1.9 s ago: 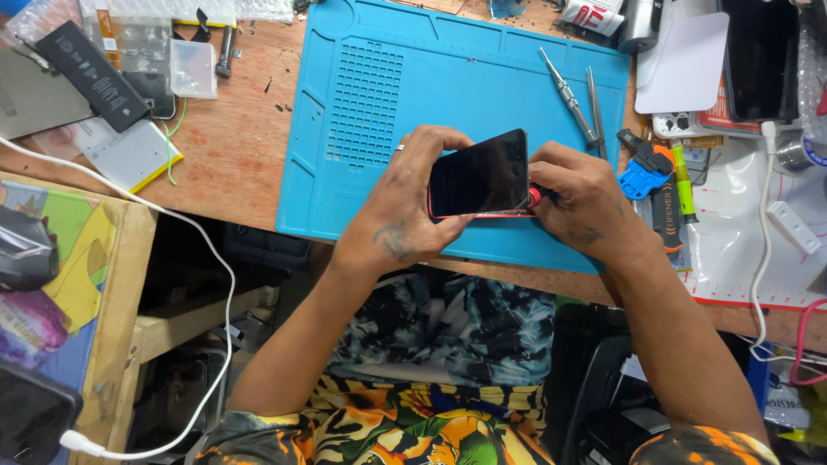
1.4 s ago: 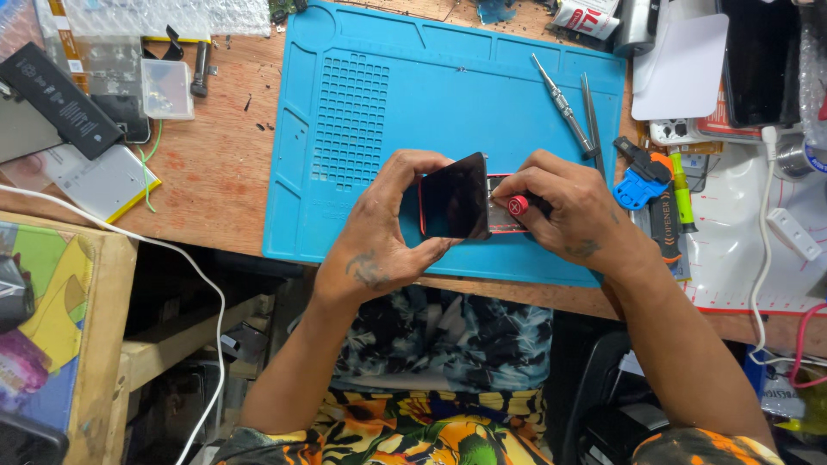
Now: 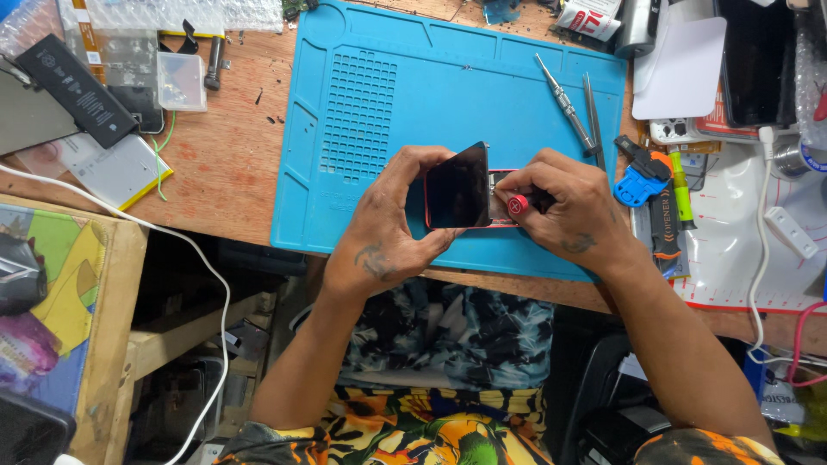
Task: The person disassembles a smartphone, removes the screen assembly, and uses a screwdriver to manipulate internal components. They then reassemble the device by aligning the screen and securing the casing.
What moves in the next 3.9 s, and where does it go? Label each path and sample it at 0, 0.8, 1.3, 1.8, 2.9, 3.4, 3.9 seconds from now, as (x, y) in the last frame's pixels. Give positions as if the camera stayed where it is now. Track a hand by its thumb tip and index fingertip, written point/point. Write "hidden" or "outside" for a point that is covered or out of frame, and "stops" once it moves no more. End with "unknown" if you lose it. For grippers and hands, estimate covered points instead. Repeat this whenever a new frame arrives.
silver screwdriver with red cap: (514, 203) (517, 206) (522, 205) (594, 69) (341, 78) (549, 74) (585, 139)
left hand: (461, 229)/(451, 161) (465, 233)/(450, 159) (456, 237)/(449, 153) (451, 231)/(444, 149) (454, 234)/(442, 146) (458, 235)/(443, 155) (460, 231)/(438, 153)
right hand: (505, 199)/(505, 186) (509, 198)/(505, 187) (513, 198)/(510, 185) (602, 62)/(579, 57) (338, 78)/(350, 40) (546, 78)/(584, 29) (585, 132)/(617, 101)

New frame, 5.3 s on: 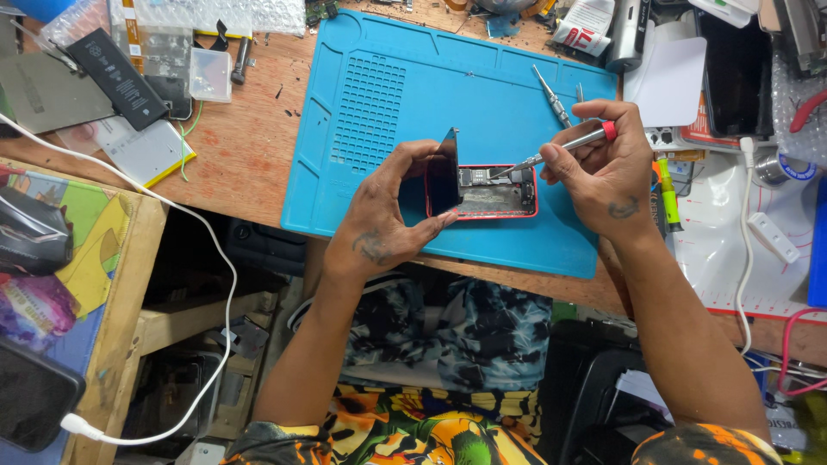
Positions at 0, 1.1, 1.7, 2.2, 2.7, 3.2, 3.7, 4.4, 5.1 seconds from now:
silver screwdriver with red cap: (556, 152) (559, 153) (548, 145) (543, 142) (544, 142) (541, 144) (541, 144) (546, 143) (571, 168)
left hand: (460, 219)/(439, 148) (456, 219)/(437, 149) (453, 209)/(465, 134) (455, 207)/(469, 146) (455, 204)/(459, 139) (459, 212)/(462, 142) (461, 213)/(465, 136) (458, 214)/(467, 136) (454, 214)/(456, 150)
right hand: (548, 146)/(576, 115) (555, 150)/(584, 111) (549, 151)/(578, 113) (544, 144)/(571, 114) (549, 138)/(570, 114) (545, 138)/(568, 115) (543, 139)/(569, 116) (546, 138)/(569, 116) (556, 166)/(598, 133)

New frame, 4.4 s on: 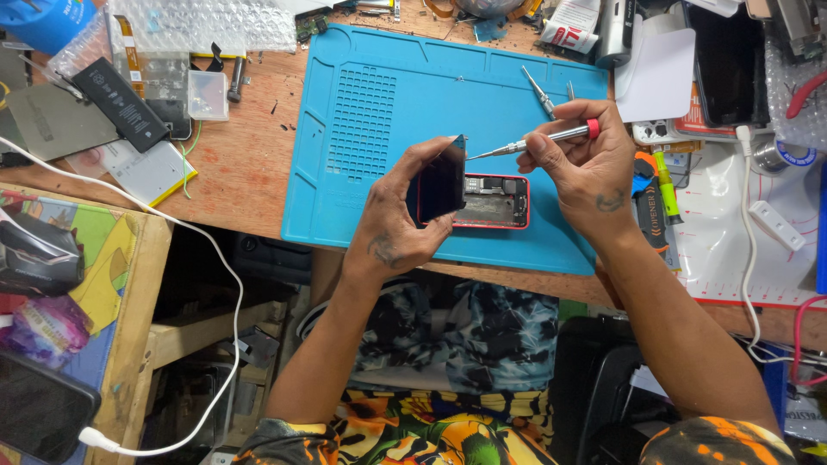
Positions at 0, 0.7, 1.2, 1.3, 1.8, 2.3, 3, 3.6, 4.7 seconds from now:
red smartphone with black screen: (470, 196) (470, 197) (470, 197) (470, 197) (467, 198) (455, 198) (454, 196) (453, 198) (474, 196)
silver screwdriver with red cap: (535, 142) (558, 166) (545, 173) (544, 173) (527, 176) (479, 173) (487, 176) (482, 180) (512, 138)
left hand: (451, 217)/(454, 140) (447, 217)/(445, 154) (446, 216)/(446, 154) (445, 215)/(445, 153) (449, 216)/(446, 155) (446, 214)/(442, 151) stops
right hand: (534, 137)/(557, 115) (545, 164)/(585, 130) (530, 175)/(558, 134) (530, 173)/(557, 134) (515, 181)/(538, 138) (470, 176)/(476, 134) (478, 176)/(492, 145) (476, 184)/(489, 152) (514, 145)/(524, 135)

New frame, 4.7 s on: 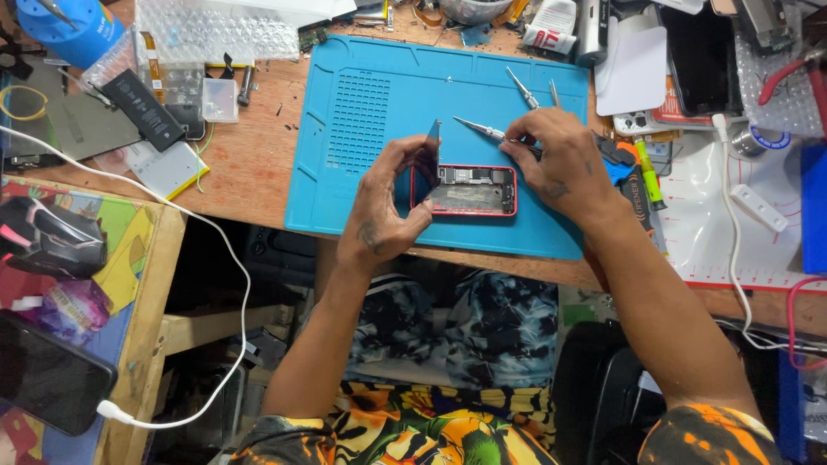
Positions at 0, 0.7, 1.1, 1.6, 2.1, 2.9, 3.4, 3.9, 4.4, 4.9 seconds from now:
silver screwdriver with red cap: (496, 134) (497, 116) stops
right hand: (503, 145)/(512, 135) (486, 222)/(496, 192) (492, 219)/(490, 201) (497, 222)/(500, 204) (486, 218)/(486, 212) (499, 190)/(503, 186) (489, 256)/(498, 253) (490, 217)/(500, 176) (440, 210)/(459, 109) (439, 208)/(457, 115)

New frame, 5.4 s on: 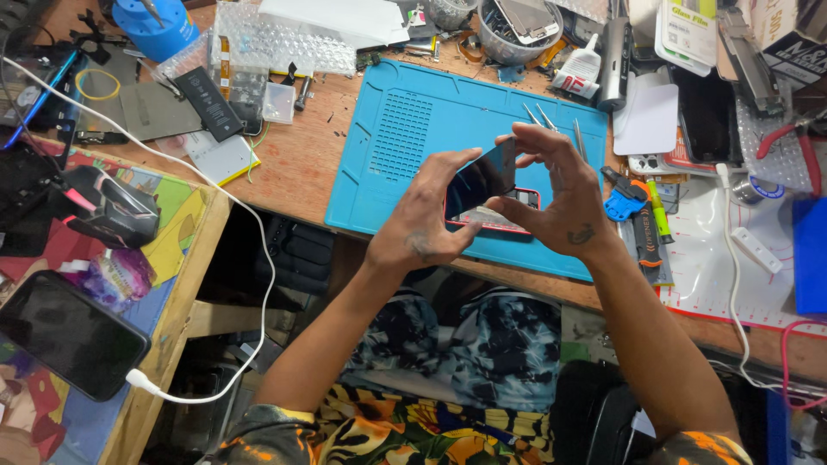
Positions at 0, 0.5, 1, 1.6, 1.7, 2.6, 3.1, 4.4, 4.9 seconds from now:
left hand: (479, 226)/(477, 148) (450, 234)/(445, 172) (451, 226)/(447, 179) (467, 216)/(462, 162) (463, 213)/(462, 164) (454, 191)/(460, 173) stops
right hand: (487, 206)/(518, 126) (516, 214)/(532, 138) (525, 231)/(525, 170) (527, 232)/(528, 171) (526, 231)/(529, 169) (522, 235)/(522, 175) stops

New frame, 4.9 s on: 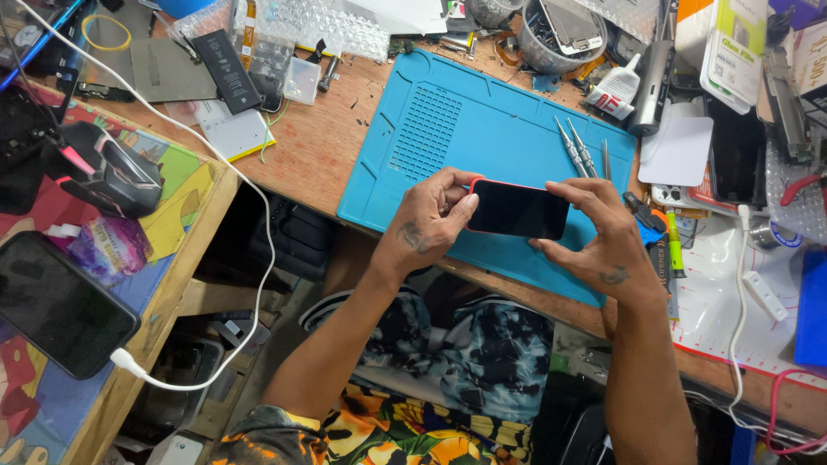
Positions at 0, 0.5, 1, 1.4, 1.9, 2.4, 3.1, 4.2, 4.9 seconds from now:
right hand: (535, 247)/(547, 185) (533, 246)/(547, 183) (537, 244)/(550, 184) (537, 243)/(551, 184) (536, 243)/(550, 186) (515, 248)/(535, 186) (516, 249)/(534, 192) stops

